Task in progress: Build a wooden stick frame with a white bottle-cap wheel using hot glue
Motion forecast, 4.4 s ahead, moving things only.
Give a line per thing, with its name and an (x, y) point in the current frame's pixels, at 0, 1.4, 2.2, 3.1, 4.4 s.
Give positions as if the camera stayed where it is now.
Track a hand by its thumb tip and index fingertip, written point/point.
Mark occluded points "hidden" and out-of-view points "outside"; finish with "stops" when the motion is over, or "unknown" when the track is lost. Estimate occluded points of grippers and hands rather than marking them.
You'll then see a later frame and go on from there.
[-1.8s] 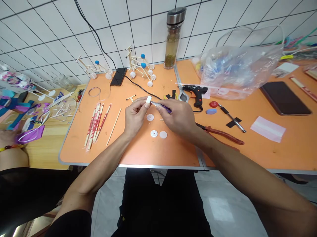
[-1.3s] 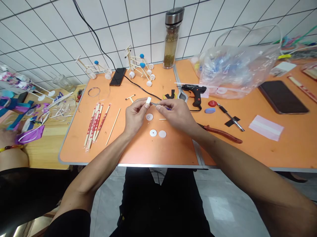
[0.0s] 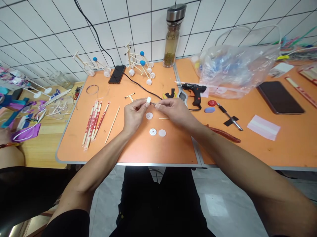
white bottle cap: (149, 100) (149, 101) (147, 106) (148, 108) (150, 101)
left hand: (152, 102)/(152, 101) (154, 103)/(151, 100) (150, 99)/(148, 107) (154, 100)/(151, 108) (154, 100)/(153, 99)

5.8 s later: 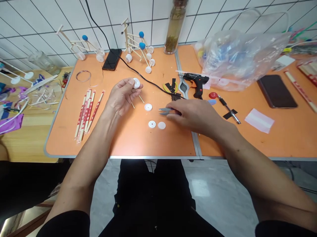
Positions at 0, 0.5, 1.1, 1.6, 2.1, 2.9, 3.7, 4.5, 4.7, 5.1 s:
white bottle cap: (136, 83) (137, 82) (138, 82) (145, 84) (146, 84) (147, 84) (147, 87) stops
purple-handled thread snips: (170, 111) (172, 122) stops
short wooden axle stick: (161, 109) (162, 110) (150, 88) (149, 87) (150, 87) (150, 87) (154, 86) (153, 89) stops
left hand: (138, 77)/(135, 80) (136, 79)/(136, 82) (139, 77)/(139, 81) (147, 80)/(145, 86) (147, 83)/(148, 86) (152, 84)/(151, 90) (150, 82)/(149, 86) (150, 83)/(150, 89) stops
right hand: (170, 114)/(169, 111) (166, 108)/(166, 110) (155, 89)/(151, 91) (154, 86)/(150, 89) (156, 88)/(152, 90) (152, 88)/(152, 92) (156, 88)/(150, 89) (157, 92)/(155, 94) (156, 92)/(155, 95) (160, 95)/(156, 97)

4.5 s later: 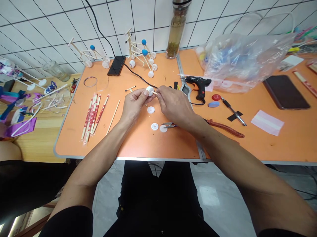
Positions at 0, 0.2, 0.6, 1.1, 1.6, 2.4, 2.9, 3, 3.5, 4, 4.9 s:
white bottle cap: (150, 91) (151, 91) (151, 92) (153, 92) (153, 93) (164, 87) (157, 91) (154, 94) (155, 93) (152, 96) (151, 98)
white bottle cap: (151, 110) (151, 110) (151, 110) (151, 110) (151, 110) (152, 110) (147, 97) (148, 97) (150, 95) (146, 97) (145, 98)
left hand: (152, 87)/(152, 93) (153, 89)/(154, 94) (154, 89)/(153, 95) (157, 92)/(157, 97) (158, 96)/(156, 92) (150, 112)/(152, 112) (148, 101)/(151, 93) (150, 102)/(154, 96) (159, 97)/(154, 93) (157, 98)/(151, 99) (160, 99)/(151, 100)
right hand: (159, 95)/(157, 97) (158, 96)/(158, 99) (162, 98)/(158, 101) (155, 95)/(153, 102) (158, 96)/(158, 101) (166, 90)/(167, 96) (161, 93)/(158, 97) (159, 95)/(156, 99) (161, 94)/(156, 97) (157, 96)/(154, 99) (157, 99)/(155, 104)

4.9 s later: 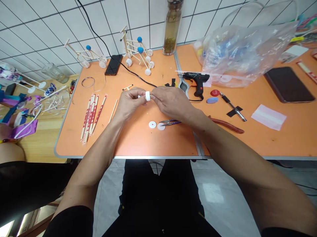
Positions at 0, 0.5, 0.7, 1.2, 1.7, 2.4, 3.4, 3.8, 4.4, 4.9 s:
white bottle cap: (148, 96) (152, 91) stops
white bottle cap: (141, 97) (144, 92) (145, 91) (147, 88) (147, 89) (146, 88) (146, 88) stops
left hand: (156, 97)/(148, 98) (150, 96)/(149, 86) (149, 95)/(147, 85) (148, 91)/(144, 81) (147, 88)/(144, 88) (144, 88)/(141, 87) (144, 87)/(145, 86) (148, 89)/(146, 86) (149, 92)/(149, 87) (150, 93)/(151, 87)
right hand: (153, 97)/(152, 102) (156, 94)/(154, 97) (157, 95)/(155, 98) (158, 93)/(156, 97) (157, 94)/(156, 99) (158, 94)/(157, 99) (158, 94)/(156, 99) (158, 95)/(156, 98) (156, 93)/(159, 101) (155, 94)/(160, 101)

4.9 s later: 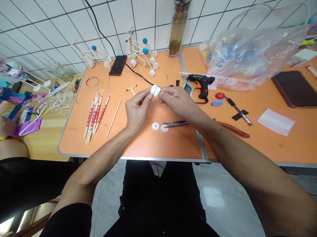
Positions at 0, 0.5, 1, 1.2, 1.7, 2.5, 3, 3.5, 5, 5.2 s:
white bottle cap: (157, 92) (156, 92) (158, 92) (158, 92) (157, 92) (156, 91) (154, 96) (151, 96) (155, 96) (156, 94)
white bottle cap: (154, 90) (153, 90) (155, 90) (154, 91) (153, 92) (151, 92) (143, 99) (141, 98) (146, 93) (148, 93)
short wooden axle stick: hidden hidden hidden hidden hidden (159, 91) (151, 96) (155, 96) (151, 96) (152, 94)
left hand: (154, 94)/(155, 88) (158, 98)/(156, 89) (154, 94)/(153, 88) (157, 95)/(153, 87) (159, 95)/(154, 88) (151, 94)/(150, 89) (158, 97)/(152, 98) (155, 97)/(150, 98) (153, 91)/(146, 93) (157, 91)/(153, 93)
right hand: (159, 95)/(164, 103) (159, 95)/(165, 101) (158, 93)/(162, 101) (155, 93)/(162, 101) (157, 93)/(160, 101) (155, 91)/(158, 95) (158, 97)/(157, 99) (158, 97)/(158, 102) (161, 97)/(159, 103) (161, 95)/(161, 101)

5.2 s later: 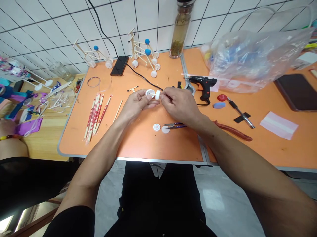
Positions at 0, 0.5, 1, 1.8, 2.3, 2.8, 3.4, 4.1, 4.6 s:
white bottle cap: (158, 95) (158, 94) (162, 107) (161, 109) (161, 109) (161, 109) (161, 109) (161, 109) hidden
white bottle cap: (150, 94) (152, 92) (144, 91) (144, 88) (145, 88) (147, 88) (150, 89) (150, 89) (152, 97)
purple-handled thread snips: (176, 126) (176, 126) (176, 126) (172, 125) (155, 91) (158, 94) (158, 92) (163, 94) (161, 99)
short wooden axle stick: (154, 95) (154, 94) (159, 108) (158, 110) (158, 110) (158, 110) (158, 110) (158, 110) hidden
left hand: (159, 92)/(155, 94) (156, 90)/(155, 94) (142, 89)/(143, 87) (142, 88)/(142, 87) (142, 88)/(141, 89) (147, 88)/(141, 90) (151, 89)/(143, 90) (151, 87)/(144, 89) (159, 97)/(152, 96)
right hand: (163, 96)/(163, 102) (163, 96)/(162, 102) (164, 107)/(169, 112) (177, 122)/(179, 125) (161, 97)/(159, 97) (161, 98)/(161, 95) (163, 97)/(161, 93) (157, 97)/(158, 92) (151, 98)/(155, 98)

